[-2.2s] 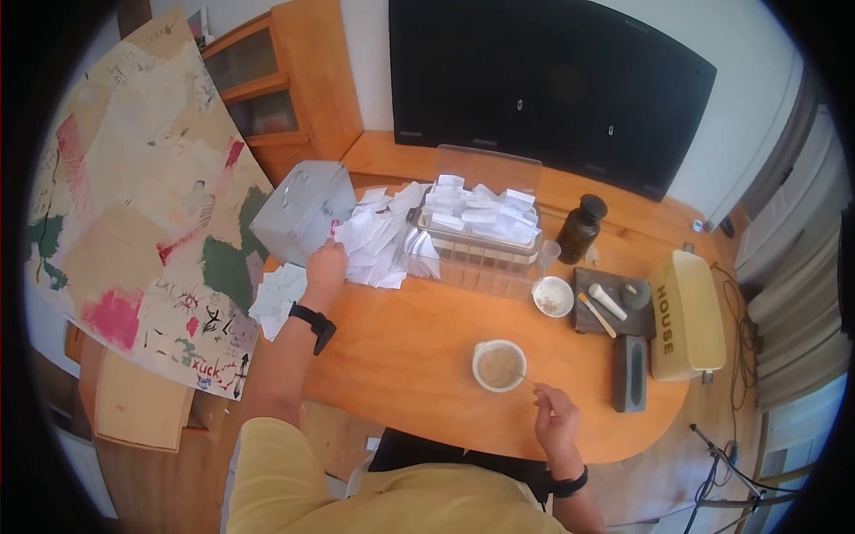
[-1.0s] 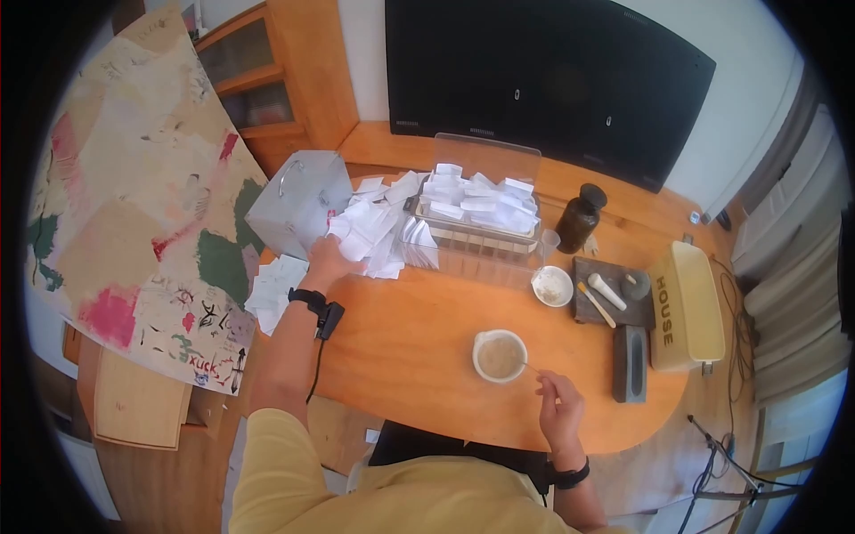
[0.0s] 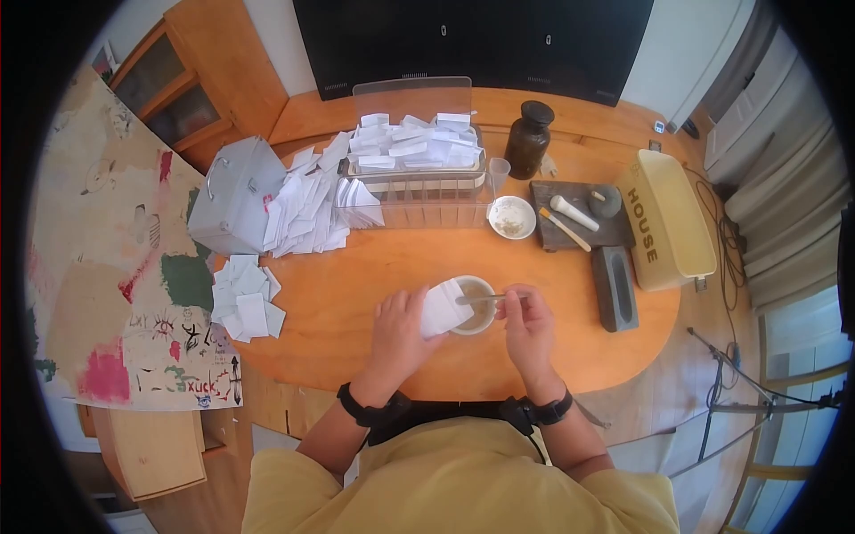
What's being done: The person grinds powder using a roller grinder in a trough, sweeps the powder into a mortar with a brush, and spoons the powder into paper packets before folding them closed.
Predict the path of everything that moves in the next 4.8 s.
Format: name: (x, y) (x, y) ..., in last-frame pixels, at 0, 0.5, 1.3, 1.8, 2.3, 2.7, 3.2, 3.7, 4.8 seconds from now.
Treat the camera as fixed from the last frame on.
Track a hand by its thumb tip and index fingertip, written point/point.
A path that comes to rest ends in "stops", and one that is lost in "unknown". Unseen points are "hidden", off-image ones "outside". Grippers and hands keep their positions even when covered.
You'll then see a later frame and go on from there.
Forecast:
small metal spoon: (482, 298) (472, 303) (486, 299) (483, 302) (479, 300) (464, 305) (488, 305) (488, 306) (483, 297)
white paper packet: (445, 307) (447, 308) (425, 314) stops
left hand: (440, 333)/(429, 290) (444, 333)/(435, 291) (424, 338)/(409, 299) stops
right hand: (511, 293)/(504, 293) (484, 296)/(479, 295) (505, 290)/(501, 292) (513, 288)/(504, 291) (502, 287)/(493, 291) (487, 303)/(480, 301) (507, 295)/(502, 299) (514, 292)/(507, 296) (519, 290)/(510, 290)

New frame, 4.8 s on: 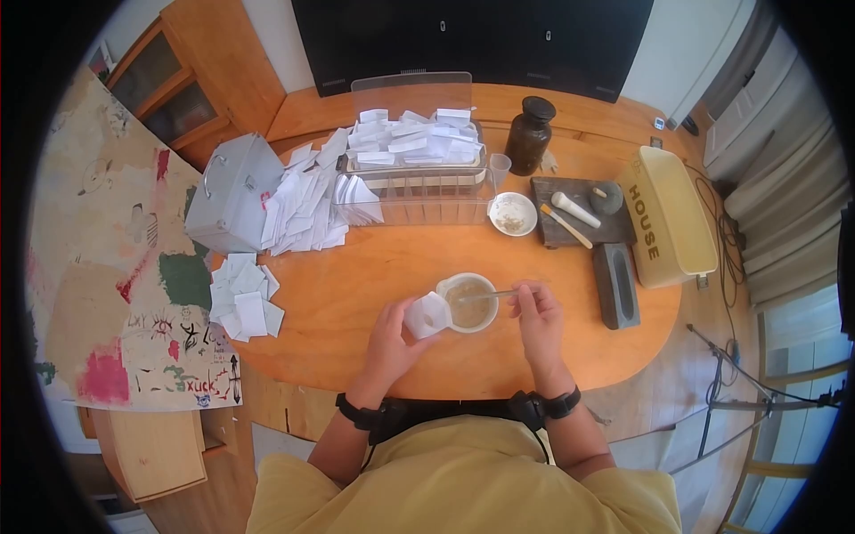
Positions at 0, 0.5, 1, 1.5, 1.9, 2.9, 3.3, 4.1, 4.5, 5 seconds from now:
white paper packet: (427, 315) (412, 306) (417, 307) (432, 309) (434, 332) (441, 344) (438, 289) (473, 175) (478, 176) (482, 182)
left hand: (434, 337)/(415, 300) (432, 328)/(407, 299) (436, 329)/(408, 299) (439, 332)/(417, 302) (424, 318)/(423, 302) (431, 327)/(430, 318) (424, 276)/(421, 273) (459, 165)/(454, 167) (469, 167)/(461, 169) (477, 177)/(469, 177)
right hand: (521, 288)/(512, 287) (516, 291)/(509, 293) (508, 294)/(519, 284) (438, 320)/(437, 313) (444, 323)/(438, 325) (449, 324)/(449, 336) (486, 308)/(482, 308) (528, 316)/(522, 321) stops

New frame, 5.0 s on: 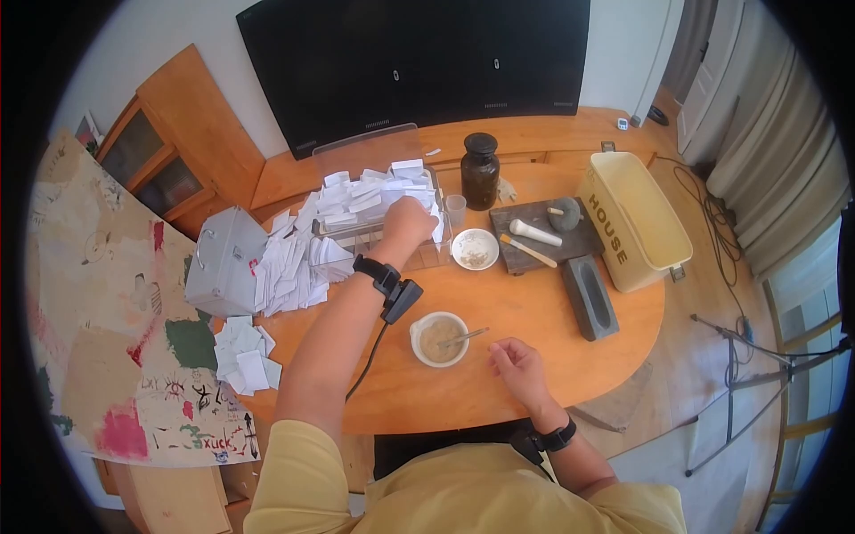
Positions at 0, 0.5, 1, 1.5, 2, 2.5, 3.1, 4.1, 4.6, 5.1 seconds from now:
small metal spoon: (464, 338) (464, 338) (464, 338) (464, 338) (458, 338) (458, 339) (456, 341) (452, 339) (455, 332) (440, 325)
white paper packet: hidden hidden hidden hidden hidden (280, 297) (305, 306) (377, 326) (392, 331) (403, 332)
left hand: (431, 222)/(424, 223) (440, 233)/(427, 226) (437, 231)/(432, 230) (411, 250)/(401, 254) (263, 292)/(256, 291) (268, 300)/(266, 304) (317, 323)/(289, 309) (387, 349)/(359, 315) (399, 355)/(373, 320) (407, 356)/(386, 319)

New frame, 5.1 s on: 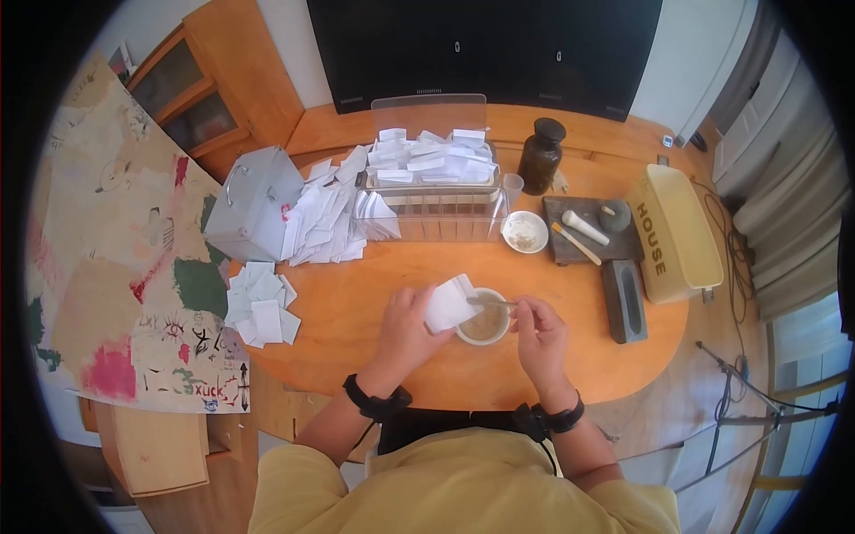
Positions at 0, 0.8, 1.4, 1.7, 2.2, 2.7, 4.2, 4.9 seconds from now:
small metal spoon: (493, 302) (486, 302) (505, 313) (503, 315) (487, 302) (511, 298) (487, 304) (510, 306)
left hand: (449, 329)/(436, 286) (451, 328)/(439, 292) (432, 327)/(422, 294) (435, 329)/(425, 296) (442, 334)/(433, 299) (438, 332)/(426, 298) (447, 339)/(438, 305) (446, 336)/(432, 303)

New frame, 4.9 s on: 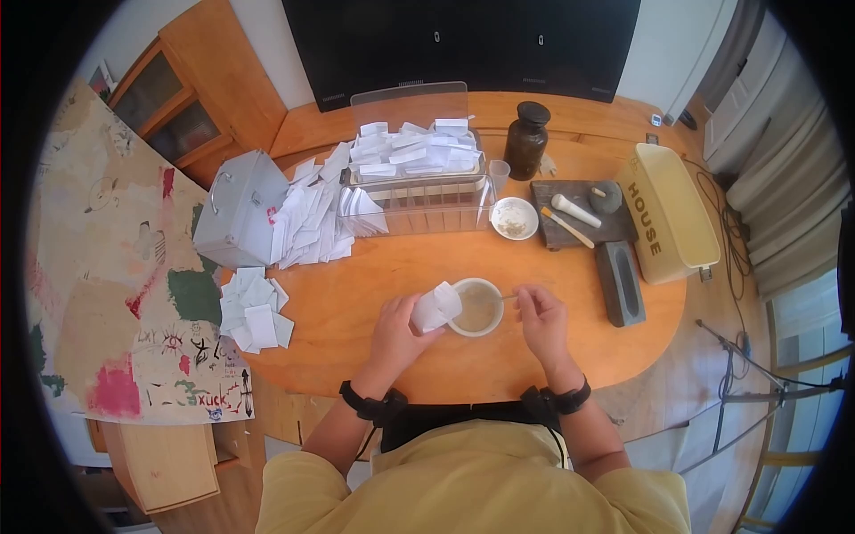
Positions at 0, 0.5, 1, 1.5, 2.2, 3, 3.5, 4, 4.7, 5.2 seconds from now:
small metal spoon: (498, 298) (504, 302) (504, 302) (504, 302) (493, 307) (499, 304) (499, 304) (496, 303) (486, 309) (488, 313)
white paper packet: (437, 307) (434, 301) (448, 295) (455, 330) (453, 250) (463, 181) (467, 202) stops
left hand: (440, 330)/(422, 297) (442, 324)/(419, 291) (463, 323)/(438, 290) (440, 303)/(446, 304) (437, 241)/(433, 241) (453, 169)/(448, 168) (465, 191)/(457, 190) (460, 201)/(451, 201) (285, 258)/(271, 253) (294, 260)/(289, 257)
right hand: (521, 293)/(514, 293) (519, 293)/(529, 282) (457, 312)/(461, 304) (467, 318)/(461, 323) (507, 306)/(501, 310) (519, 321)/(513, 326) (521, 322)/(516, 327) (520, 301)/(521, 300) (506, 304)/(500, 302) (510, 308)/(503, 305)

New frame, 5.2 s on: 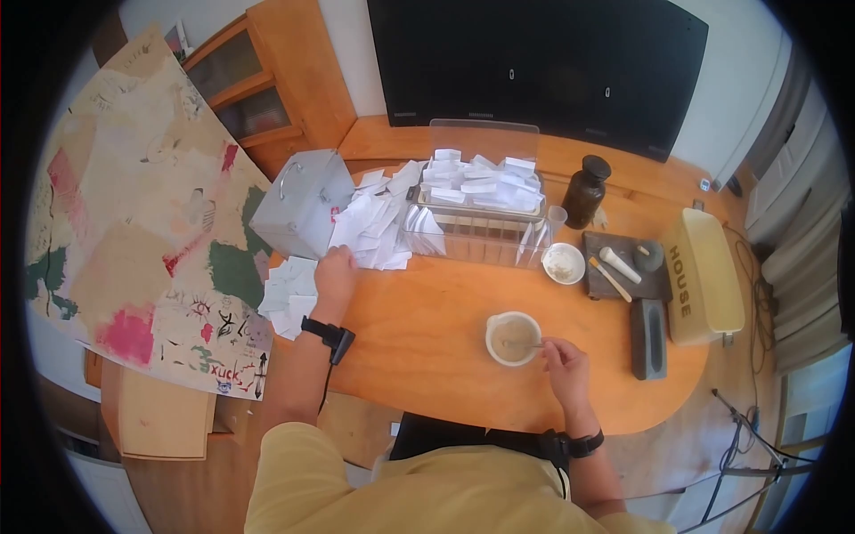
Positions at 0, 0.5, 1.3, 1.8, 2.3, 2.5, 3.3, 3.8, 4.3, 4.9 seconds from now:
small metal spoon: (526, 346) (528, 349) (536, 339) (532, 344) (533, 344) (544, 337) (519, 340) (508, 344) (534, 336) (534, 337)
white paper packet: (347, 239) (361, 253) (427, 331) (461, 349) (475, 347) (480, 347) (484, 346) (480, 345) stops
left hand: (351, 261)/(347, 257) (376, 272)/(346, 258) (442, 349)/(415, 314) (464, 371)/(452, 331) (476, 368)/(468, 328) (480, 367)/(474, 329) (484, 365)/(475, 329) (483, 365)/(470, 328) stops
right hand: (547, 344)/(542, 341) (549, 347)/(544, 344) (555, 349)/(552, 342) (549, 347)/(544, 344) (560, 342)/(551, 342) (569, 337)/(561, 336) (549, 335)/(540, 335) (527, 350)/(520, 346) (551, 336)/(544, 334) (561, 335)/(553, 334)

